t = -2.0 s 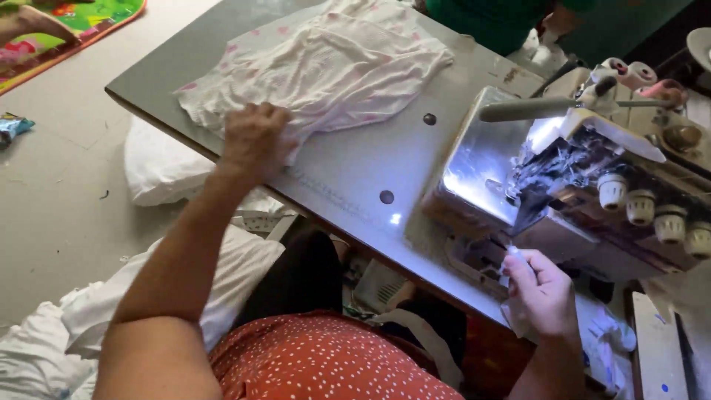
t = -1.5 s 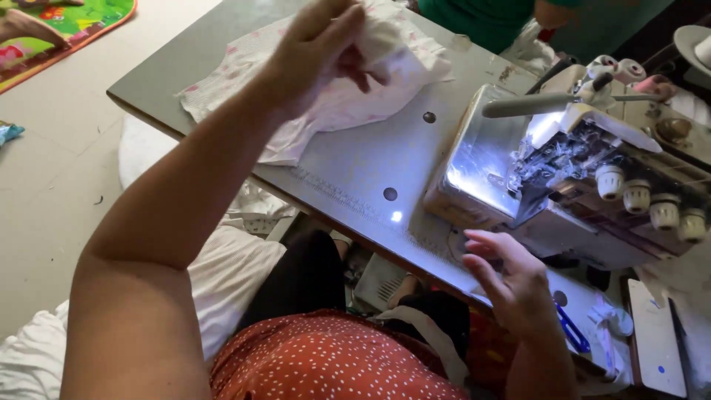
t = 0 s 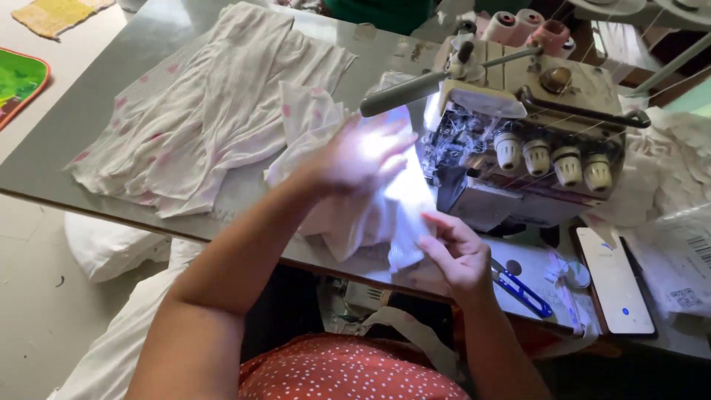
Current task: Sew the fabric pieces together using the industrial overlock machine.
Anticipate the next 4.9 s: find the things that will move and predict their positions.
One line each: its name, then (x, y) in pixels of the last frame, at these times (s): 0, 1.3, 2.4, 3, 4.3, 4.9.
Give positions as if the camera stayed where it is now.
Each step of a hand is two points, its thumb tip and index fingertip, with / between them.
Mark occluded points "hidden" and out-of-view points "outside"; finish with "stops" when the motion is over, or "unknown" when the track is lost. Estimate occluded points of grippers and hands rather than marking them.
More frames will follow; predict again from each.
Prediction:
white fabric binding strip: hidden (437, 265) (416, 255) (421, 243) (417, 263) (416, 264)
left hand: (405, 160)/(411, 142) (391, 191)/(394, 182) (416, 244)/(426, 213) (426, 248)/(408, 253) (424, 250)/(418, 233) (425, 248)/(422, 249)
right hand: (420, 241)/(422, 215) (440, 240)/(428, 244) (428, 255)/(429, 252) (443, 244)/(443, 236) (450, 247)/(447, 259) (441, 259)/(440, 263)

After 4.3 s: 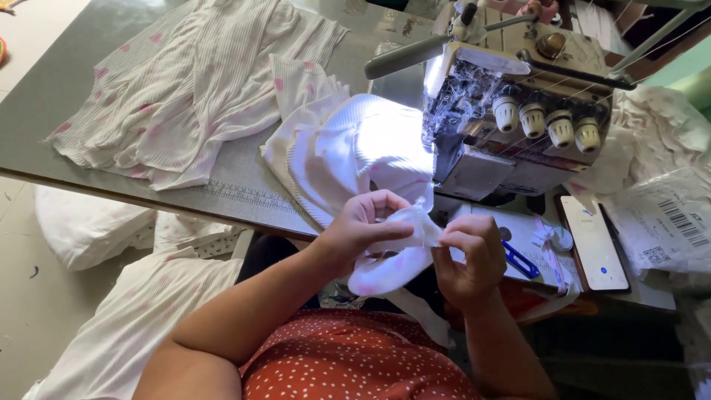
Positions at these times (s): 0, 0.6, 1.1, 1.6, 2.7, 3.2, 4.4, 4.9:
white ribbed garment with pink hearts: (347, 156) (347, 156) (346, 157) (346, 155) (344, 156) (345, 154) (350, 173) (347, 175)
white fabric binding strip: (411, 244) (411, 245) (405, 251) (400, 257) (400, 257) (406, 254) (419, 191) (421, 192)
left hand: (419, 231)/(411, 215) (419, 230)/(416, 231) (415, 228)/(412, 233) (411, 222)/(409, 224) (410, 243)/(409, 236) (399, 231)/(403, 234) (430, 159)/(432, 161) (428, 171)/(426, 161)
right hand: (444, 227)/(441, 239) (435, 240)/(435, 243) (419, 247)/(412, 246) (414, 246)/(410, 240) (412, 236)/(419, 237) (417, 254)/(420, 251) (418, 207)/(432, 209) (420, 208)/(433, 207)

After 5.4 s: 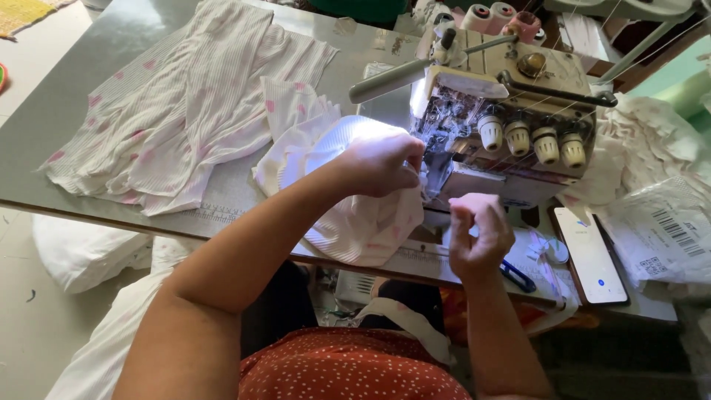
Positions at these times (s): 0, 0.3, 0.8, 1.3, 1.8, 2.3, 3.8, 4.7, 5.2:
white ribbed garment with pink hearts: (339, 194) (337, 197) (344, 199) (339, 197) (336, 196) (338, 184) (334, 153) (336, 170) (334, 168)
white fabric binding strip: (413, 202) (410, 201) (404, 196) (406, 187) (398, 188) (401, 185) (394, 186) stops
left hand: (411, 183)/(411, 176) (413, 184)/(414, 176) (396, 175)/(412, 169) (412, 161)/(407, 159) (389, 157)/(389, 160) (393, 161)/(392, 162) (344, 211)/(368, 195) (366, 178)/(372, 181) (381, 179)/(376, 182)
right hand: (451, 209)/(447, 202) (411, 217)/(409, 192) (407, 218)/(410, 194) (407, 216)/(409, 193) (403, 218)/(402, 192) (408, 216)/(406, 192) (406, 194)/(406, 179) (391, 184)/(399, 178) (393, 184)/(400, 166)

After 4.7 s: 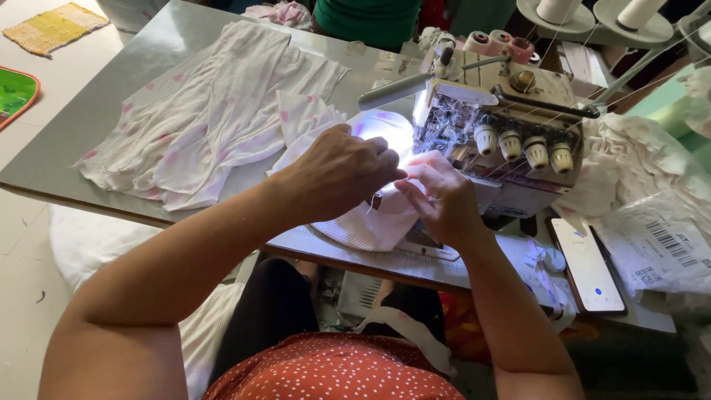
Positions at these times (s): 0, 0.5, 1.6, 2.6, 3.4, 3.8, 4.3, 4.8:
white ribbed garment with pink hearts: (344, 167) (343, 165) (340, 156) (344, 167) (335, 159) (335, 162) (335, 161) (348, 182)
white fabric binding strip: (398, 187) (396, 185) (410, 196) (416, 213) (415, 174) (414, 203) (415, 191) (403, 195)
left hand: (371, 174)/(376, 175) (384, 175)/(380, 177) (395, 209)/(409, 185) (414, 217)/(418, 197) (410, 186)/(403, 188) (405, 209)/(407, 207) (408, 199)/(410, 187) (352, 178)/(372, 170)
right hand: (394, 182)/(402, 177) (396, 182)/(403, 166) (394, 238)/(400, 231) (402, 238)/(412, 243) (418, 183)/(431, 173) (431, 184)/(430, 189) (446, 212)/(436, 203) (435, 203)/(430, 191)

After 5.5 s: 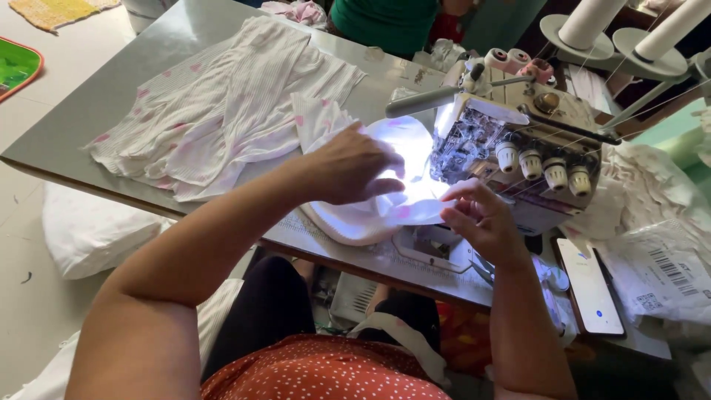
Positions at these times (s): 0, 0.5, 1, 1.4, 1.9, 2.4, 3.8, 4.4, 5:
white ribbed garment with pink hearts: (361, 178) (360, 189) (360, 194) (359, 193) (374, 161) (375, 162) (355, 163) (347, 163) (352, 189)
white fabric binding strip: (420, 209) (426, 202) (422, 186) (421, 185) (418, 202) (407, 189) (432, 230) (418, 232) (420, 234)
left hand: (401, 190)/(395, 179) (415, 194)/(427, 185) (389, 186)/(396, 175) (388, 174)/(396, 165) (402, 218)/(400, 219) (379, 197)/(374, 199) (411, 209)/(418, 181) (416, 199)/(418, 158) (359, 168)/(364, 167)
right hand: (445, 215)/(444, 204) (441, 223)/(439, 203) (436, 206)/(436, 198) (445, 199)/(450, 194) (422, 212)/(425, 207) (419, 193)/(420, 181) (423, 270)/(413, 264) (419, 270)/(412, 270) (419, 284)/(420, 278)

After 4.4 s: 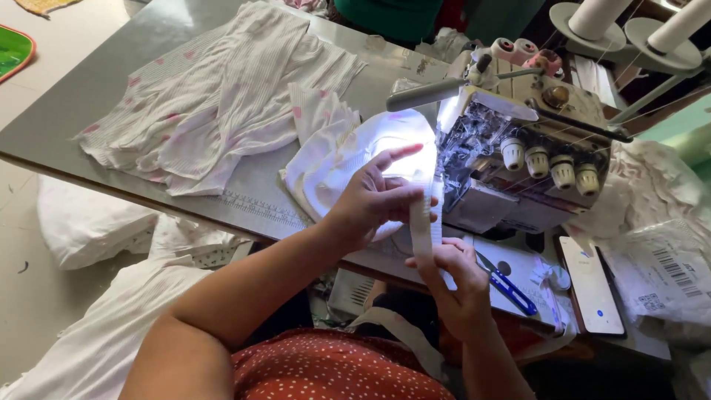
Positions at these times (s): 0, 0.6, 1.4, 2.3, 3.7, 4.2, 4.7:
white ribbed garment with pink hearts: (350, 156) (354, 182) (360, 162) (387, 162) (388, 184) (380, 190) (385, 164)
white fabric binding strip: (422, 228) (424, 231) (403, 244) (408, 276) (385, 210) (391, 180) (445, 224)
left hand: (421, 194)/(422, 152) (361, 161)/(367, 160) (371, 259)/(359, 271) (412, 270)/(410, 270) (339, 213)/(345, 235) (354, 178)/(368, 185) (387, 207)/(391, 201)
right hand: (422, 267)/(415, 266) (422, 281)/(423, 275) (397, 269)/(381, 252) (414, 287)/(415, 284) (417, 200)/(423, 194) (430, 194)/(429, 186) (445, 241)/(440, 237)

